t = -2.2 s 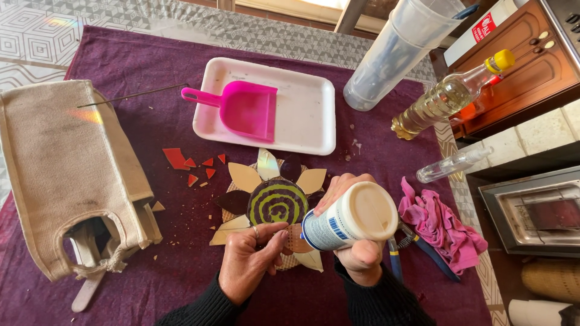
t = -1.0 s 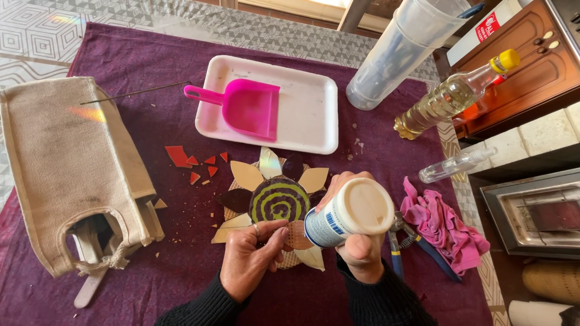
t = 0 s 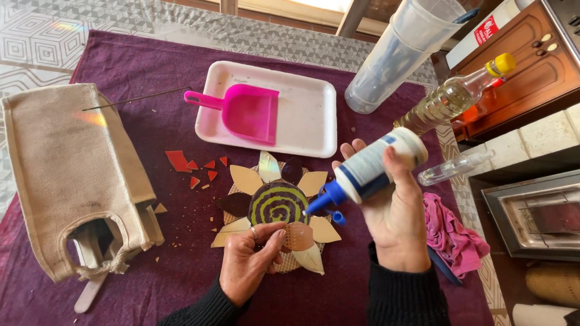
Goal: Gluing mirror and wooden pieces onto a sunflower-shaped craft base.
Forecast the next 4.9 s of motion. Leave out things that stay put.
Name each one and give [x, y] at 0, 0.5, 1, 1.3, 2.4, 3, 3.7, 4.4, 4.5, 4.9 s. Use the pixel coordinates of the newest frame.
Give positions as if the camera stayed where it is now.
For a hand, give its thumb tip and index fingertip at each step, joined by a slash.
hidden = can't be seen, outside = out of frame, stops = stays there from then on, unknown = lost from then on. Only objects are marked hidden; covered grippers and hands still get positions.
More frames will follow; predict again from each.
white glue bottle with blue nozzle: [376, 167] [380, 180] [368, 190] [363, 190] [358, 206] [353, 208] [349, 212] [368, 206] [366, 209] [369, 211]
right hand: [402, 150]/[385, 139] [358, 195]/[368, 159] [344, 202]/[356, 170] [360, 188]/[353, 160] [383, 221]/[354, 185] [371, 226]/[349, 190] [356, 239]/[343, 195] [371, 227]/[363, 177] [363, 244]/[351, 186] [381, 256]/[359, 185]

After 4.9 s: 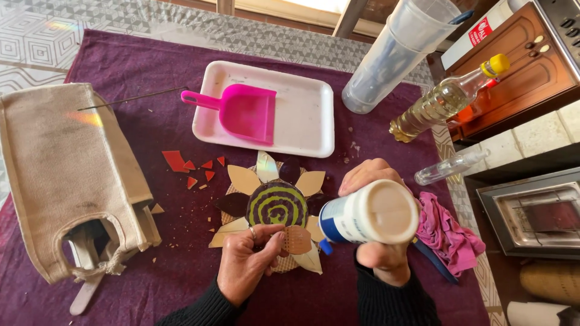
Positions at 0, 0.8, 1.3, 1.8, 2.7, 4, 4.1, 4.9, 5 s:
white glue bottle with blue nozzle: [367, 215] [355, 211] [349, 214] [347, 219] [372, 180] [406, 197] [383, 195] [344, 195] [341, 197]
right hand: [379, 260]/[358, 189] [380, 226]/[350, 189] [373, 230]/[345, 195] [367, 243]/[345, 200] [418, 152]/[391, 144] [391, 200]/[403, 173] [372, 197]/[388, 171] [326, 198]/[342, 174] [326, 198]/[349, 167]

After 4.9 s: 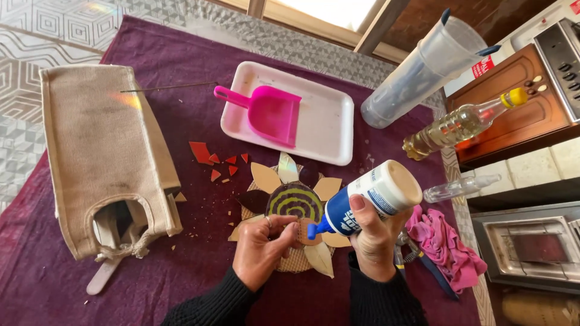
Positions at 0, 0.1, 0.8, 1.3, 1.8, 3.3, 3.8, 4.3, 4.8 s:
white glue bottle with blue nozzle: [370, 199] [367, 201] [368, 197] [373, 192] [368, 195] [373, 192] [367, 194] [359, 203] [377, 187]
dark petal piece with brown back: [307, 232] [305, 232] [305, 230] [312, 236] [312, 240] [312, 239] [314, 243] [312, 241] [312, 238]
right hand: [354, 200]/[367, 181] [355, 200]/[374, 174] [354, 197]/[367, 178] [360, 193]/[370, 177] [354, 198]/[366, 178] [358, 188]/[367, 175] [355, 189]/[358, 178] [344, 202]/[352, 183] [369, 179]/[371, 171]

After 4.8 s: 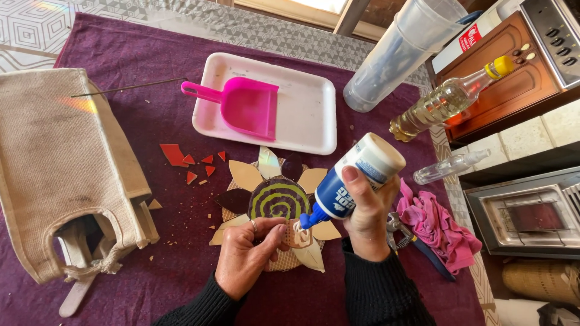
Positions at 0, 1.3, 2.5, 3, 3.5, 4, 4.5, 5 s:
white glue bottle with blue nozzle: [358, 177] [375, 173] [386, 166] stops
dark petal piece with brown back: [299, 234] [281, 212] [279, 208] [277, 243] [292, 270] [286, 267] [285, 264] [285, 261]
left hand: [282, 228]/[286, 223] [261, 216]/[265, 205] [258, 213]/[263, 201] [253, 268]/[256, 245] [282, 291]/[286, 293] [283, 297]/[283, 291] [282, 303]/[280, 292] [285, 307]/[285, 285]
right hand: [349, 169]/[352, 159] [396, 151]/[378, 156] [397, 164]/[343, 174] [401, 224]/[376, 219] [355, 251]/[355, 243] [323, 272]/[327, 266] [320, 276]/[324, 269] [311, 280]/[309, 268]

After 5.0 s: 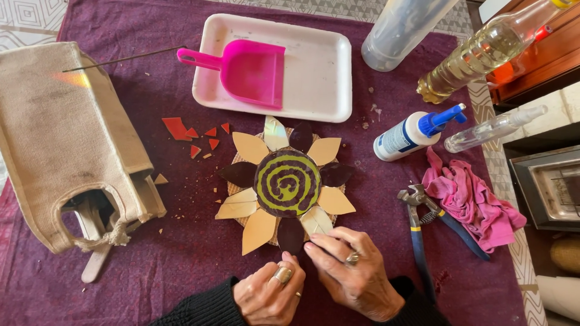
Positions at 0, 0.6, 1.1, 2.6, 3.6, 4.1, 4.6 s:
left hand: [290, 280]/[290, 259] [289, 284]/[290, 262] [297, 266]/[289, 246] [295, 263]/[290, 244] [297, 264]/[287, 241] stops
right hand: [317, 255]/[312, 243] [306, 263]/[300, 241] [308, 263]/[301, 241] [315, 266]/[300, 239] [309, 260]/[318, 268] [305, 263]/[315, 267] [328, 251]/[328, 260]

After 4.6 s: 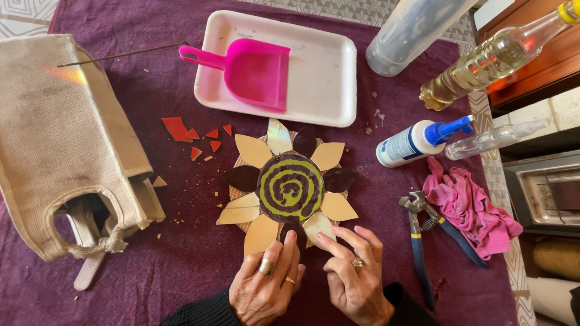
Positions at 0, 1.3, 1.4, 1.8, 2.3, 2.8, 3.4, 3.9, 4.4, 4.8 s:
tan wooden petal piece: [260, 235] [260, 235] [260, 235] [260, 235] [260, 235] [260, 235] [260, 235] [266, 238] [266, 238] [276, 259]
left hand: [299, 267]/[291, 245] [297, 269]/[291, 239] [298, 269]/[293, 237] [271, 258]/[266, 238] [265, 253]/[247, 226] [268, 252]/[252, 227] [270, 251]/[253, 228] [266, 257]/[254, 226] [265, 253]/[253, 227] [271, 279]/[264, 244]
right hand: [330, 257]/[330, 267] [313, 265]/[321, 274] [312, 265]/[319, 272] [320, 265]/[323, 274] [320, 265]/[317, 273] [317, 268]/[316, 273] [414, 193]/[457, 165] [388, 173]/[411, 141] [382, 162]/[417, 133] [394, 162]/[417, 139]

